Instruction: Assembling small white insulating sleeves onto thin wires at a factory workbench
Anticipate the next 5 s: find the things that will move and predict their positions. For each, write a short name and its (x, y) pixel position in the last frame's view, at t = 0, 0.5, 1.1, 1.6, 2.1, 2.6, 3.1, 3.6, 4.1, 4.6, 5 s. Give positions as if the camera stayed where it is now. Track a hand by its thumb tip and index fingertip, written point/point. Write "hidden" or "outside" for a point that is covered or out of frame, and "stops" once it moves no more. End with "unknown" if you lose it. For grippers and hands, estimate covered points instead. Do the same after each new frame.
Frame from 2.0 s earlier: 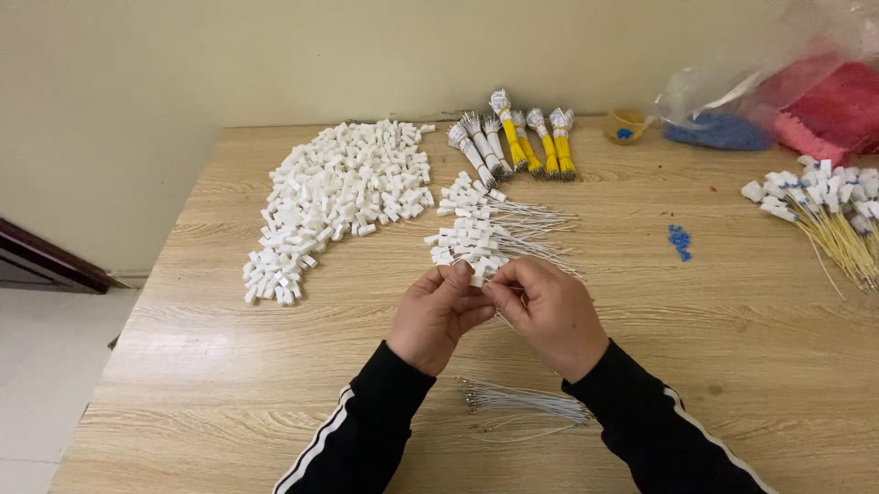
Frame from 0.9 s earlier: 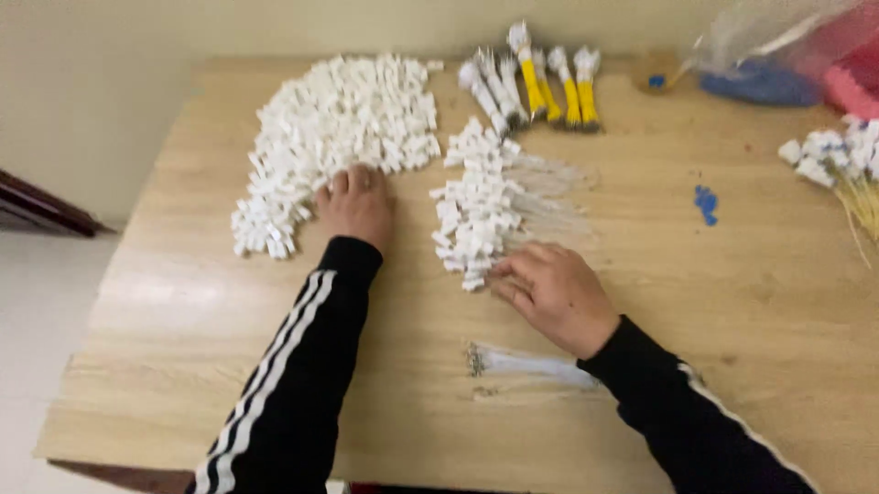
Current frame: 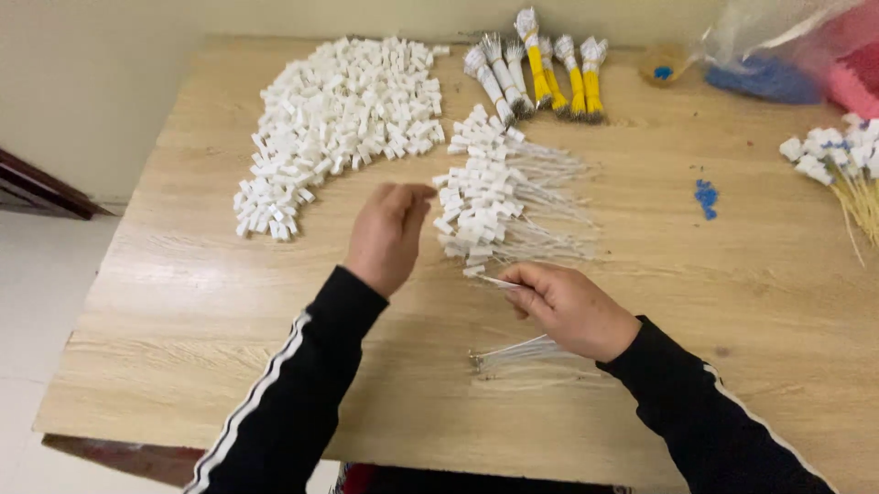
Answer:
bunch of thin white wires: (519, 288) (536, 241) (542, 237) (548, 240) (546, 242) (548, 239) (540, 241) (546, 243) (543, 240) (526, 239) (524, 241)
small white insulating sleeve: hidden hidden (500, 232) (478, 236) (490, 240) (486, 240) (493, 237) (484, 234) (491, 237) (496, 239) (497, 242)
left hand: (426, 203)/(431, 193) (493, 242)/(496, 230) (493, 240)/(498, 243) (469, 239)/(482, 218) (479, 242)/(488, 227) (475, 243)/(481, 229) (477, 237)/(486, 229) (471, 230)/(479, 225) (478, 234)/(484, 229) (484, 237)/(488, 232) (488, 242)/(490, 236)
right hand: (506, 294)/(505, 298) (526, 240)/(521, 250) (531, 233)/(520, 241) (530, 240)/(526, 245) (520, 239)/(524, 256) (525, 239)/(527, 257) (515, 243)/(520, 254) (524, 247)/(523, 245) (521, 245)/(516, 244) (511, 248)/(517, 253) (513, 248)/(522, 254)

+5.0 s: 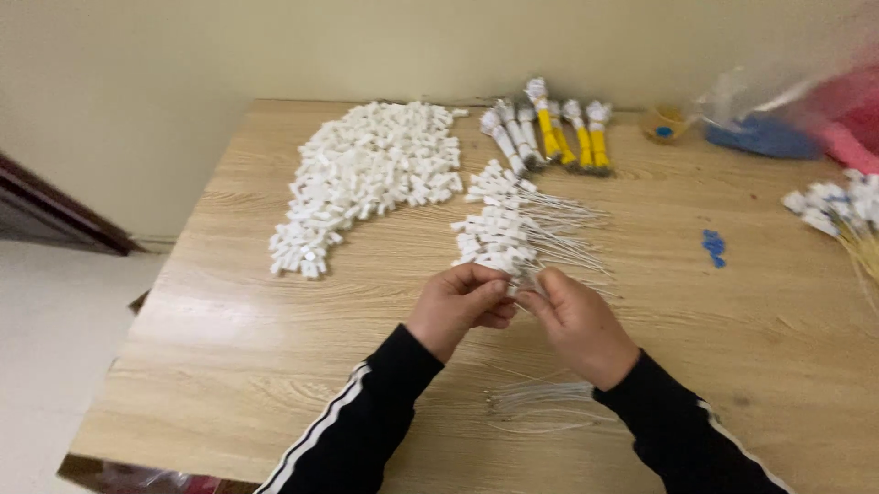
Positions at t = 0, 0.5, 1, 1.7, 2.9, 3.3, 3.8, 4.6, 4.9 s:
bunch of thin white wires: (537, 287) (590, 261) (566, 277) (564, 309) (554, 295) (555, 305) (557, 306) (553, 315) (545, 313)
small white insulating sleeve: hidden hidden hidden hidden hidden (516, 302) (495, 294) (498, 310) (498, 308)
left hand: (504, 287)/(505, 281) (500, 245)/(493, 221) (318, 244)/(284, 228) (423, 280)/(418, 256) (510, 301)/(516, 293) (509, 302)/(515, 302) (480, 291)/(496, 285) (478, 289)/(502, 299) (479, 286)/(498, 300)
right hand: (527, 293)/(536, 299) (572, 263)/(591, 288) (559, 283)/(562, 303) (534, 309)/(531, 303) (533, 303)/(537, 313) (528, 311)/(527, 304) (534, 306)/(530, 312) (528, 314)/(533, 328) (524, 315)/(529, 325)

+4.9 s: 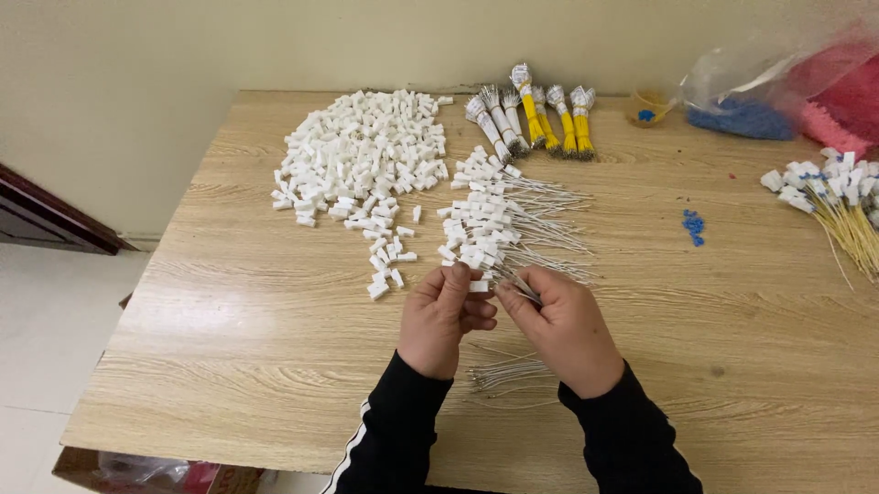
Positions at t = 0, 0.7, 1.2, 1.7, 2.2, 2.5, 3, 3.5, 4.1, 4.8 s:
bunch of thin white wires: (523, 287) (516, 276) (549, 258) (570, 241) (562, 252) (561, 261) (554, 266) (547, 221) (553, 213) (547, 225)
left hand: (460, 264)/(479, 278) (467, 244)/(481, 262) (484, 235)/(484, 251) (437, 209)/(412, 204) (424, 210)/(431, 210) (431, 223)/(426, 215) (429, 224)/(430, 203) (483, 203)/(487, 187) (482, 206)/(488, 194) (482, 212)/(486, 204)
right hand: (503, 290)/(508, 300) (506, 273)/(508, 280) (543, 252)/(532, 257) (558, 250)/(554, 257) (544, 253)/(550, 275) (541, 262)/(531, 257) (531, 265)/(535, 279) (529, 228)/(524, 227) (532, 221)/(535, 224) (525, 236)/(530, 234)

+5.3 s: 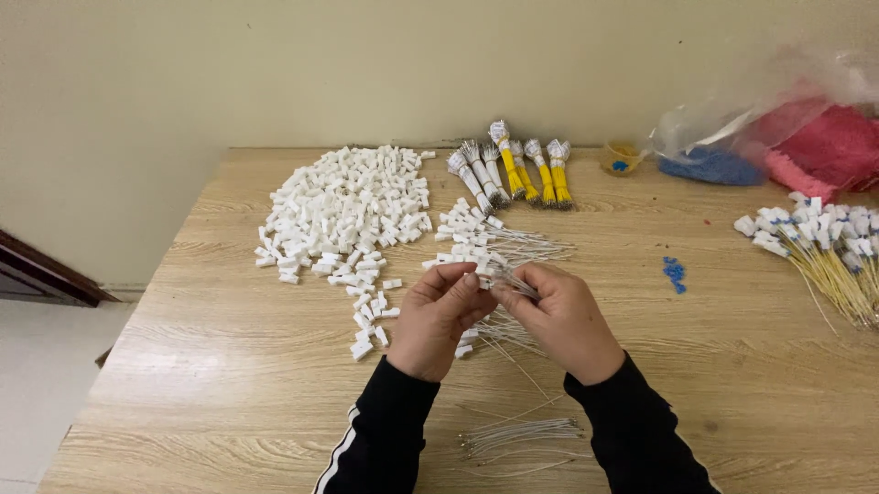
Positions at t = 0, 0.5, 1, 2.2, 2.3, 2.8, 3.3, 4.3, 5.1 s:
bunch of thin white wires: (521, 287) (510, 290) (570, 249) (520, 292) (521, 290) (507, 295) (502, 297) (511, 289) (523, 274)
left hand: (472, 279)/(473, 270) (474, 280)/(475, 274) (450, 278)/(441, 262) (465, 291)/(463, 275) (461, 289)/(462, 276) (466, 287)/(468, 276) (471, 286)/(473, 276) (392, 299)/(386, 291) (475, 286)/(479, 282)
right hand: (502, 293)/(506, 297) (498, 294)/(496, 293) (551, 252)/(545, 256) (499, 292)/(503, 290) (499, 293)/(503, 290) (488, 298)/(487, 294) (497, 297)/(493, 292) (492, 286)/(489, 279) (511, 276)/(504, 280)

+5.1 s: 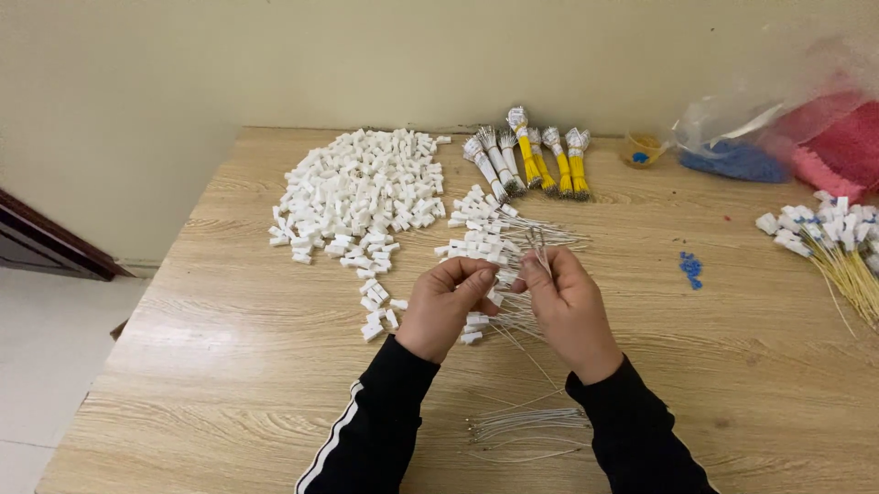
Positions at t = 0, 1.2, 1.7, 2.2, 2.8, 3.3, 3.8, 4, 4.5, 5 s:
bunch of thin white wires: (541, 259) (525, 286) (524, 282) (519, 278) (515, 275) (531, 267) (530, 276) (527, 278) (536, 271) (524, 275)
small white insulating sleeve: hidden hidden hidden hidden hidden hidden (499, 275) (494, 274) (493, 274) (477, 266)
left hand: (491, 271)/(495, 267) (485, 285)/(483, 272) (478, 277)/(480, 268) (483, 277)/(487, 271) (402, 285)/(401, 266) (423, 292)/(422, 284) (496, 275)/(494, 270) (489, 272)/(490, 274) (485, 266)/(482, 264) (462, 260)/(468, 249)
right hand: (529, 262)/(520, 265) (510, 296)/(504, 296) (514, 287)/(510, 280) (511, 280)/(511, 289) (510, 277)/(503, 273) (523, 266)/(513, 252) (515, 278)/(510, 274) (508, 280)/(506, 276) stops

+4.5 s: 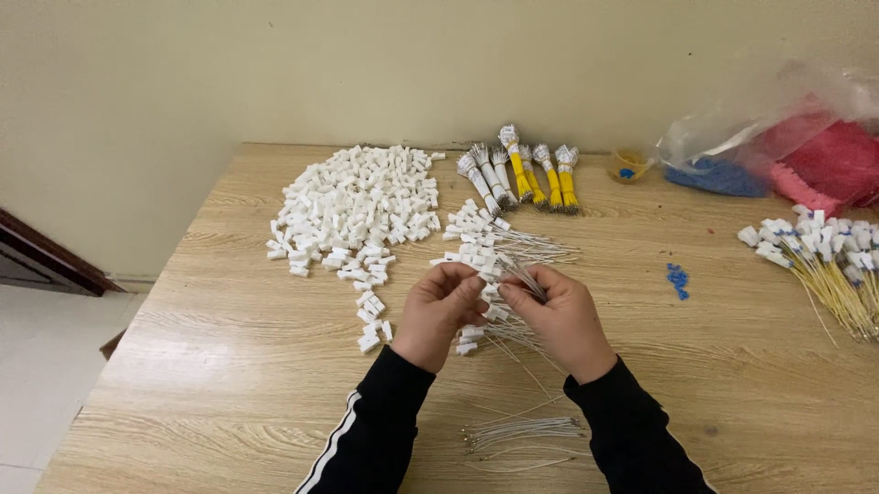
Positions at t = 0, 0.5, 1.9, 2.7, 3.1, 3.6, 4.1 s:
bunch of thin white wires: (529, 283) (518, 286) (495, 288) (509, 280) (512, 284) (501, 288) (496, 284)
left hand: (480, 278)/(477, 276) (458, 273)/(464, 262) (462, 275)/(466, 267) (395, 339)/(400, 318) (392, 333)/(397, 324) (438, 284)/(448, 270) (462, 282)/(463, 281)
right hand: (502, 289)/(504, 282) (497, 292)/(501, 287) (490, 291)/(493, 292) (505, 281)/(497, 278) (508, 285)/(500, 284) (480, 288)/(476, 286) (477, 286)/(477, 292)

